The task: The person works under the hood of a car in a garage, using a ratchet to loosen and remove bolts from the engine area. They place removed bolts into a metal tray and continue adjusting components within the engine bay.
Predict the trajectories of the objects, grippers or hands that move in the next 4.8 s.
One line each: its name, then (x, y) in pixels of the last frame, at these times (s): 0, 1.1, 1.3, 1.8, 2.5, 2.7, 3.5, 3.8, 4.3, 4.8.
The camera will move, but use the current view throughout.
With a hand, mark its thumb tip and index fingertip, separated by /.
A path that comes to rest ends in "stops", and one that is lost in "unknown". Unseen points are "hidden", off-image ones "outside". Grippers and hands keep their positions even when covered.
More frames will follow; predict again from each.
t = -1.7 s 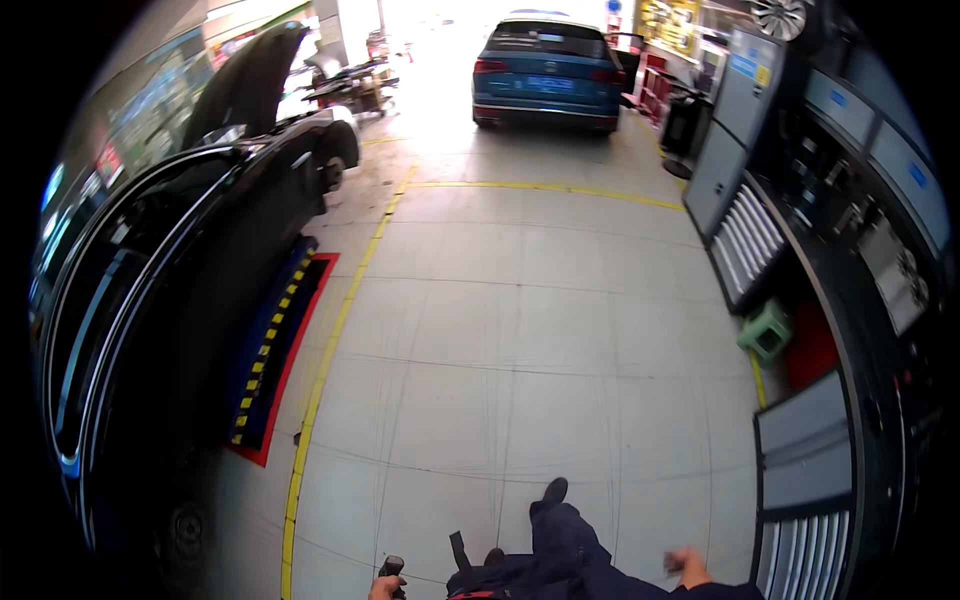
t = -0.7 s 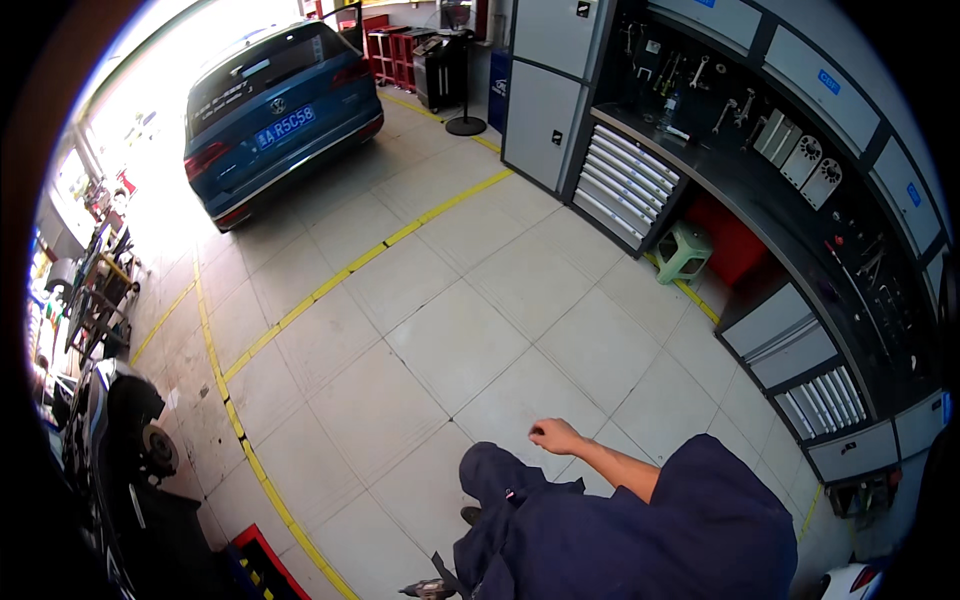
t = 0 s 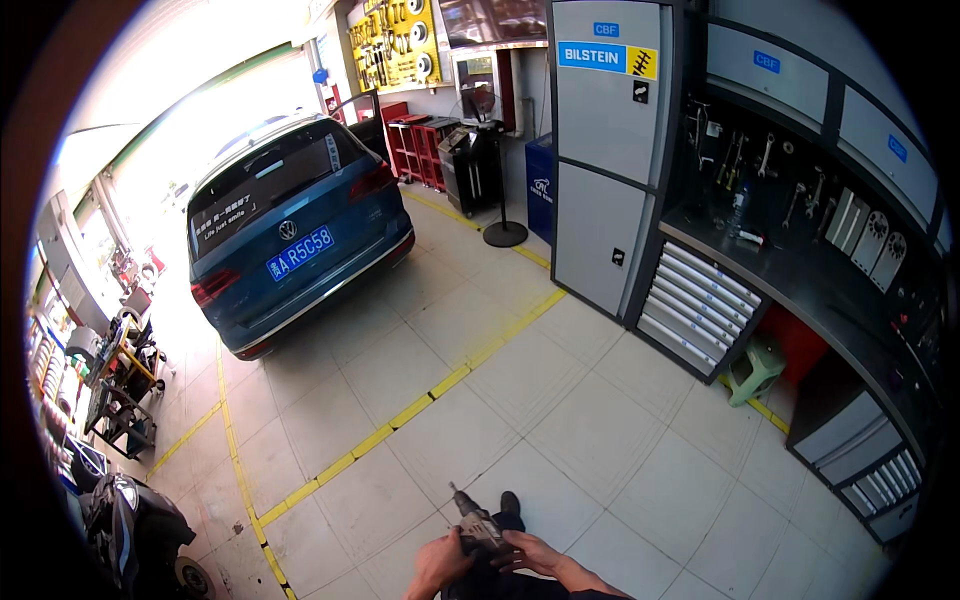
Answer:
pistol-grip impact wrench: (478, 528) (721, 265) (726, 266) hidden hidden hidden hidden hidden hidden hidden
left hand: (474, 555)/(457, 528) (523, 423)/(507, 432) (535, 439)/(523, 451) (445, 449)/(436, 458) (462, 580)/(468, 577) (397, 561)/(405, 559) (148, 497)/(152, 502) (134, 494)/(137, 497) (112, 486)/(113, 489) (107, 492)/(109, 495)
right hand: (505, 533)/(494, 539) (727, 264)/(725, 271) (729, 271)/(731, 284) (610, 377)/(613, 376) (290, 391)/(295, 393) (216, 439)/(221, 443) (189, 421)/(194, 422) (131, 427)/(136, 430) (157, 425)/(160, 426) (98, 430)/(100, 428)

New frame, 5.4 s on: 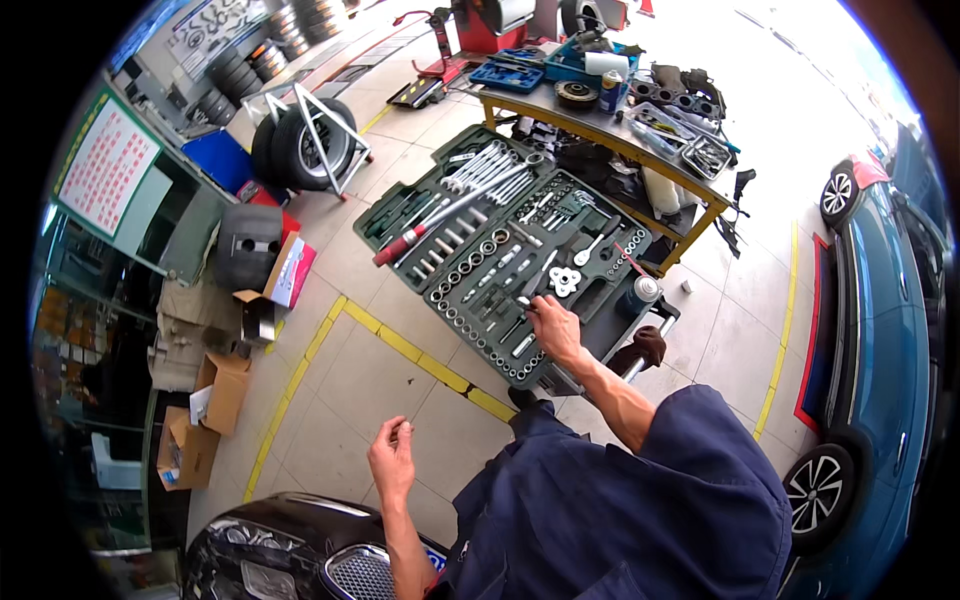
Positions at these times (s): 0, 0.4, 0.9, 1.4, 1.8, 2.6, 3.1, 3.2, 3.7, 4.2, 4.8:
black-handled socket driver: (535, 310) (473, 334) (368, 434) outside outside outside outside stops
small ratchet wrench with black grip: hidden (493, 390) (521, 301) (464, 502) outside outside outside outside outside outside outside
left hand: (407, 429)/(405, 424) (461, 319)/(479, 321) (372, 431)/(381, 430) outside outside outside outside stops
right hand: (534, 316)/(540, 308) (493, 399)/(508, 390) (535, 304)/(528, 295) (442, 361)/(441, 350) outside outside outside outside outside outside outside

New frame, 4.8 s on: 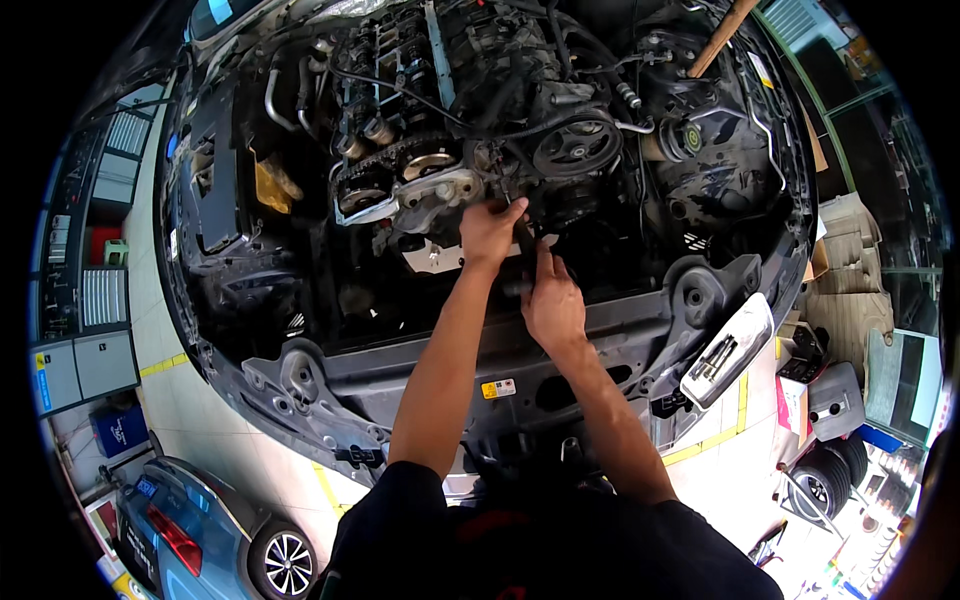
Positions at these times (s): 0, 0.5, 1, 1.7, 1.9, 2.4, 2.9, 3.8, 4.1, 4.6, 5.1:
black-handled socket driver: (523, 235) (521, 242) (506, 284) (537, 248) stops
small ratchet wrench with black grip: (553, 283) (542, 288) (526, 290) hidden hidden hidden hidden hidden hidden hidden hidden
left hand: (522, 201)/(523, 209) (515, 211)/(528, 216) (520, 267)/(521, 271) (556, 256)/(554, 262) (554, 255)/(549, 261) (557, 262)/(543, 267) (553, 264)/(538, 265) (553, 252)/(545, 253) (552, 255)/(541, 255) (550, 255)/(542, 256) (552, 252)/(552, 254)
right hand: (529, 276)/(542, 248) (527, 279)/(540, 259) (542, 254)/(544, 229) (538, 286)/(540, 284) (551, 285)/(561, 280) (542, 281)/(543, 281) (545, 280)/(541, 276) (539, 281)/(539, 281) (536, 277)/(538, 273) (533, 288)/(534, 283) (534, 279)/(535, 286)

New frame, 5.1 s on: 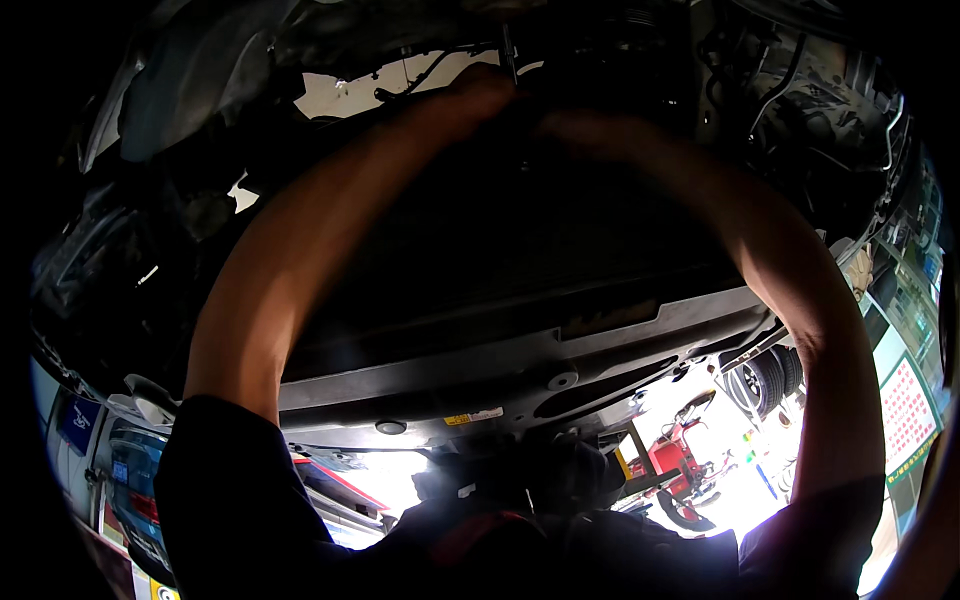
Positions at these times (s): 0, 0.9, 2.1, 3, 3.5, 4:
right hand: (505, 140)/(503, 145) (514, 147)/(507, 142) (515, 142)/(509, 144) (517, 157)/(510, 153) (529, 153)/(519, 147) (521, 144)/(517, 144)

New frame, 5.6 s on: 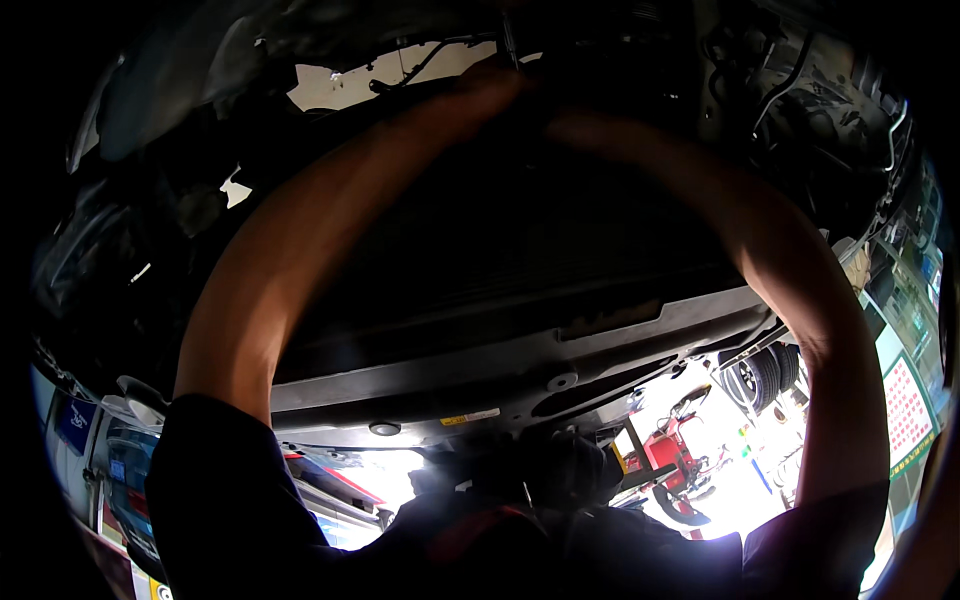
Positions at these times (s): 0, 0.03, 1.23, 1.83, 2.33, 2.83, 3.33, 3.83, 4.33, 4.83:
black-handled socket driver: (516, 72) (516, 72) (512, 102) (488, 103) hidden hidden hidden hidden (439, 326) (456, 145)
small ratchet wrench with black grip: hidden hidden hidden hidden hidden hidden hidden hidden (702, 547) (764, 307)
left hand: (543, 86)/(526, 85) (541, 85)/(525, 83) (503, 13)/(509, 23) (512, 20)/(520, 38) (545, 87)/(538, 87) (881, 325)/(863, 295) unknown
right hand: (511, 142)/(508, 137) (511, 144)/(509, 135) (512, 136)/(506, 125) (475, 126)/(482, 130) (567, 161)/(555, 142) (834, 357)/(838, 345) (829, 327)/(836, 309) (710, 488)/(741, 350) (739, 538)/(710, 516) (772, 326)/(780, 309)

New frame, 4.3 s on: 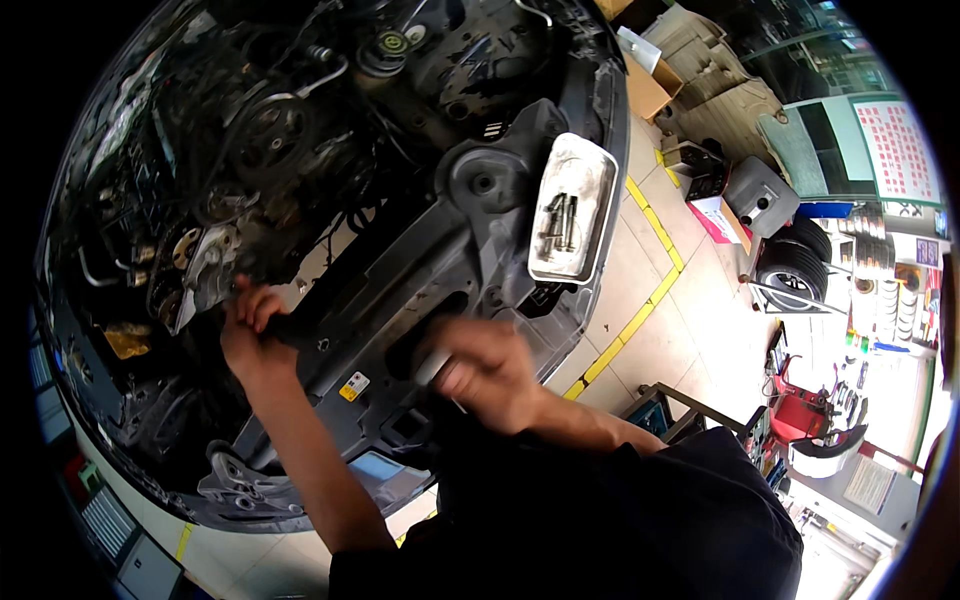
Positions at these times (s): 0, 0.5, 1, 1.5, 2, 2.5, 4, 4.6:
black-handled socket driver: (278, 324) (297, 284) (339, 243) (366, 219) (378, 224) (356, 231) (384, 227) (381, 224)
small ratchet wrench with black grip: (432, 366) (586, 211) hidden hidden hidden hidden hidden hidden
left hand: (220, 295)/(236, 274) (281, 244)/(298, 241) (355, 229)/(360, 229) (371, 216)/(369, 223) (385, 224)/(384, 228) (363, 222)/(351, 227) (390, 219)/(390, 227) (377, 204)/(381, 212)
right hand: (448, 339)/(450, 348) (604, 214)/(605, 197) (410, 166)/(401, 159) (402, 191)/(394, 180) (406, 191)/(399, 184) (404, 195)/(400, 187) (398, 236)/(407, 226) (377, 241)/(388, 244)

